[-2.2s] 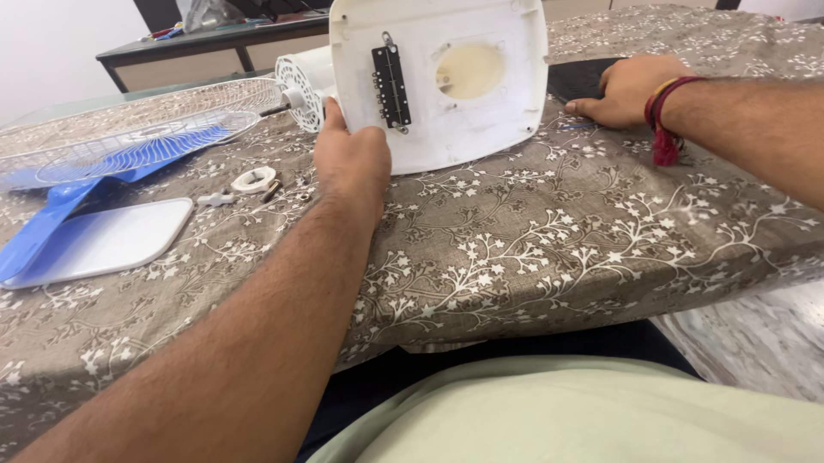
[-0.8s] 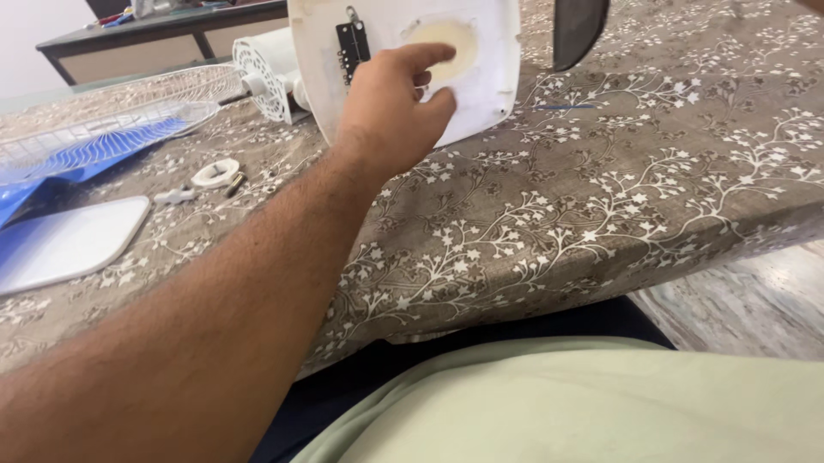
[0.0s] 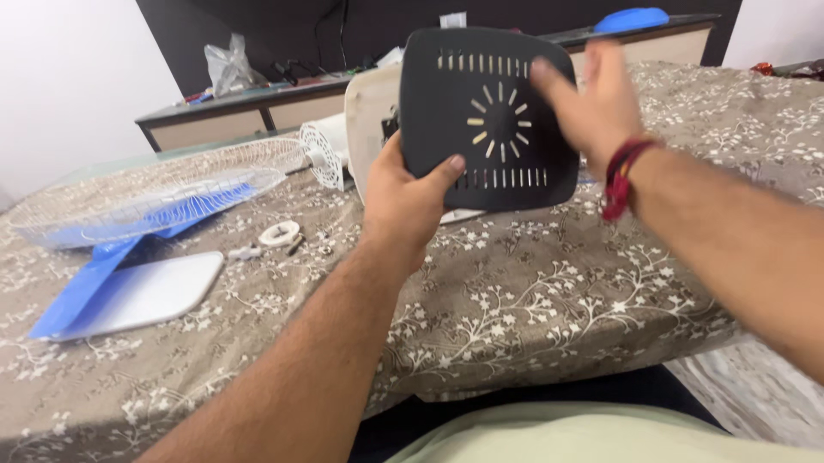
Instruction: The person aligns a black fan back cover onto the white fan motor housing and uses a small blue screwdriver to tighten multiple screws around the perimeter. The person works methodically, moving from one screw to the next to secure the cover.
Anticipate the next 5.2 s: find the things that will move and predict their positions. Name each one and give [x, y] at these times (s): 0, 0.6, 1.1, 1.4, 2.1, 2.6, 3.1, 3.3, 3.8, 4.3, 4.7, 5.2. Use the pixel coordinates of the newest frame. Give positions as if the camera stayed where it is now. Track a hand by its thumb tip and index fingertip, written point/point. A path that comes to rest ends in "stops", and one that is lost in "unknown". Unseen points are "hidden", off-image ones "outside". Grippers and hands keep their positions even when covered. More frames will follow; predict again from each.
black slotted cover plate: [492, 121] [457, 136] [445, 142] [445, 151] [443, 152] [463, 152] [394, 114] [419, 114] [444, 132] [445, 138] [442, 144] [445, 160]
white fan body with motor housing: [367, 139] [367, 139] [336, 144] [335, 154] [335, 156] [413, 225] [413, 225] [413, 225] [413, 225] [413, 225] [413, 225] [333, 160]
left hand: [462, 155]/[445, 121] [382, 155]/[366, 163] [374, 182]/[347, 153] [375, 190]/[330, 151] [369, 191]/[344, 167] [391, 165]/[334, 111] [338, 152]/[337, 151] [368, 154]/[367, 157] [377, 171]/[359, 170] [365, 179]/[352, 196] [356, 187]/[351, 194] [360, 198]/[354, 211]
right hand: [533, 67]/[561, 56] [513, 132]/[528, 77] [510, 133]/[536, 113] [508, 136]/[536, 118] [509, 137]/[531, 119] [543, 90]/[545, 72] [465, 135]/[474, 113] [461, 147]/[462, 113] [513, 105]/[521, 80] [507, 139]/[552, 56] [503, 135]/[528, 92] [504, 146]/[525, 97]

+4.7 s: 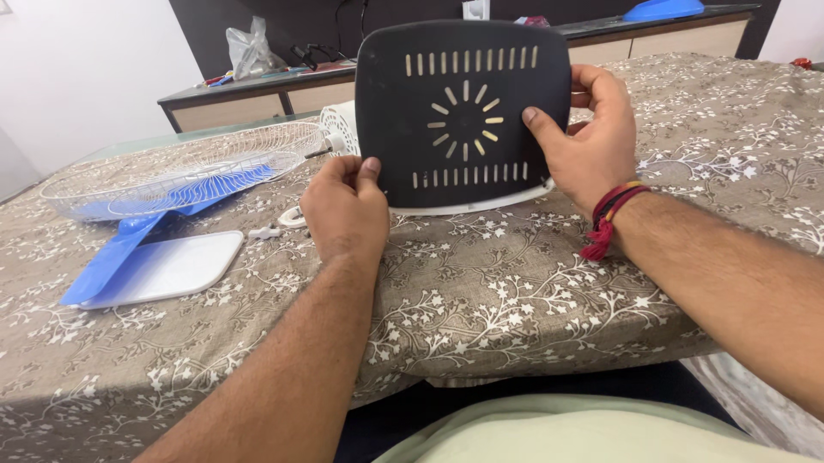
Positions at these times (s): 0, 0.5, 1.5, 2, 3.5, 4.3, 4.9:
black slotted cover plate: [465, 118] [467, 137] [452, 135] [455, 137] [461, 137] [467, 127] [467, 127]
white fan body with motor housing: [344, 126] [349, 130] [341, 135] [342, 138] [350, 144] [352, 135] [352, 135]
left hand: [372, 163]/[366, 170] [375, 175]/[369, 188] [372, 181]/[359, 183] [379, 177]/[370, 171] [403, 194]/[377, 175] [300, 206]/[294, 196] [301, 199]/[301, 190]
right hand: [530, 112]/[560, 65] [530, 124]/[556, 71] [520, 137]/[543, 70] [519, 128]/[553, 80] [530, 154]/[561, 140] [448, 206]/[461, 210] [454, 197]/[466, 204]

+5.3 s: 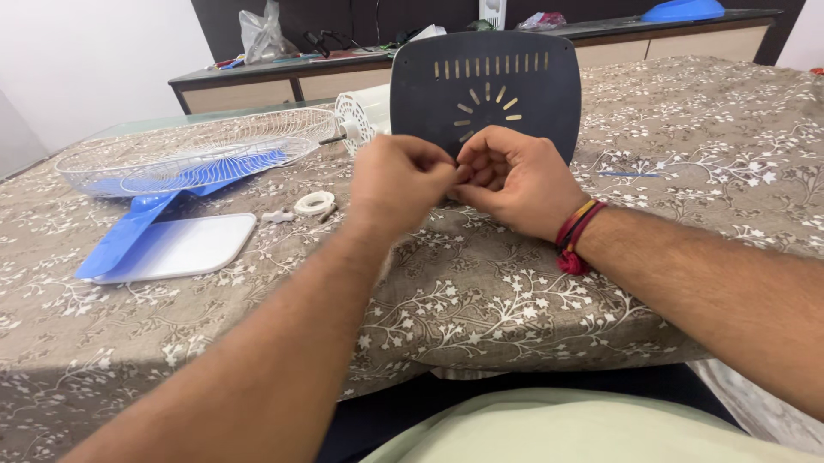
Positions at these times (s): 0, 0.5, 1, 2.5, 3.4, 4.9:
black slotted cover plate: [487, 112] [487, 112] [482, 114] [506, 113] [504, 111] [501, 107]
white fan body with motor housing: [371, 116] [371, 116] [369, 117] [390, 121] [389, 121] [388, 113]
small blue screwdriver: [627, 174] [627, 174] [627, 174] [627, 174] [627, 174] [483, 195]
small metal screw: [456, 171] [467, 176] [458, 179] [438, 195] [456, 191] hidden
left hand: [441, 168]/[441, 163] [462, 180]/[462, 175] [402, 158]/[368, 145] [442, 172]/[430, 163] [452, 189]/[428, 161] [442, 188]/[432, 162]
right hand: [461, 188]/[466, 171] [472, 183]/[465, 154] [462, 177]/[466, 175] [451, 196]/[448, 190] [461, 190]/[467, 187] [482, 186]/[472, 167]

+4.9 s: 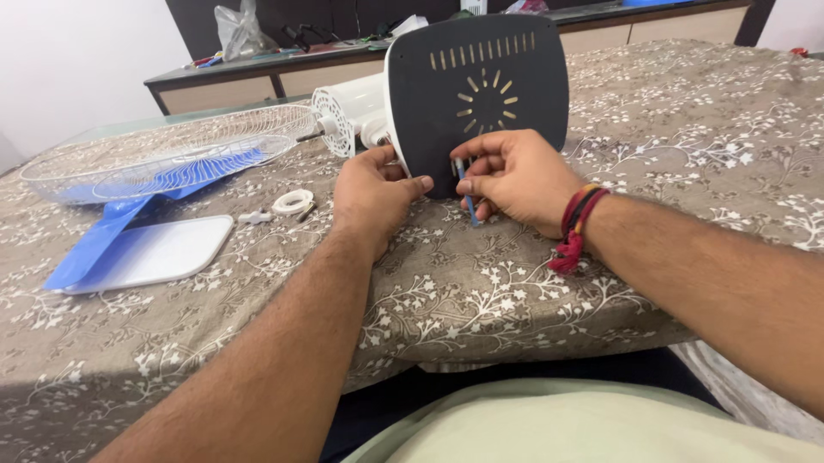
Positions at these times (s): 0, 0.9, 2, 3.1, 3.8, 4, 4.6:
small blue screwdriver: [466, 192] [452, 181] [448, 192] [442, 187] [453, 214] [454, 204] [445, 185]
right hand: [466, 182]/[456, 163] [463, 178]/[479, 179] [464, 193]/[465, 191] [460, 189]/[458, 191] [435, 195]/[438, 196] [436, 187]/[438, 194] [470, 186]/[459, 179]

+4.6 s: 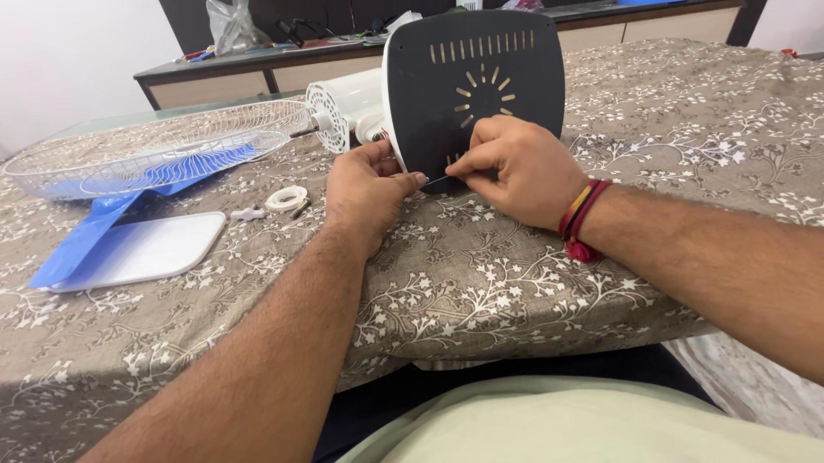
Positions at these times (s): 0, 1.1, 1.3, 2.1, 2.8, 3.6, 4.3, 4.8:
left hand: [420, 181]/[412, 149] [418, 179]/[412, 148] [419, 182]/[413, 148] [418, 183]/[414, 146] [413, 168]/[401, 143] [414, 168]/[394, 143] [412, 161]/[392, 138] [415, 177]/[398, 142]
right hand: [466, 179]/[455, 173] [446, 204]/[443, 198] [446, 199]/[444, 197] [460, 159]/[450, 168] [437, 187]/[439, 190] [433, 166]/[432, 172] [465, 172]/[454, 163] [460, 175]/[467, 180]

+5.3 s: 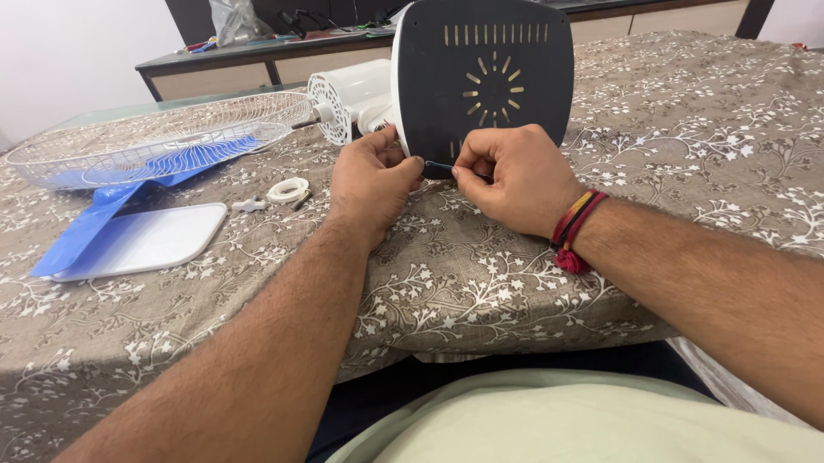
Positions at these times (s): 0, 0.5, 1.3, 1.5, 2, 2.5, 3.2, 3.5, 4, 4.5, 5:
left hand: [418, 165]/[396, 129] [416, 154]/[405, 132] [407, 137]/[399, 131] stops
right hand: [460, 175]/[465, 178] [463, 179]/[465, 185] [446, 157]/[453, 171] [456, 161]/[463, 168] [453, 174]/[462, 179] [452, 171]/[463, 178] [445, 175]/[454, 185] [436, 170]/[440, 183] [459, 164]/[455, 160] [454, 155]/[452, 155] [454, 142]/[447, 151]

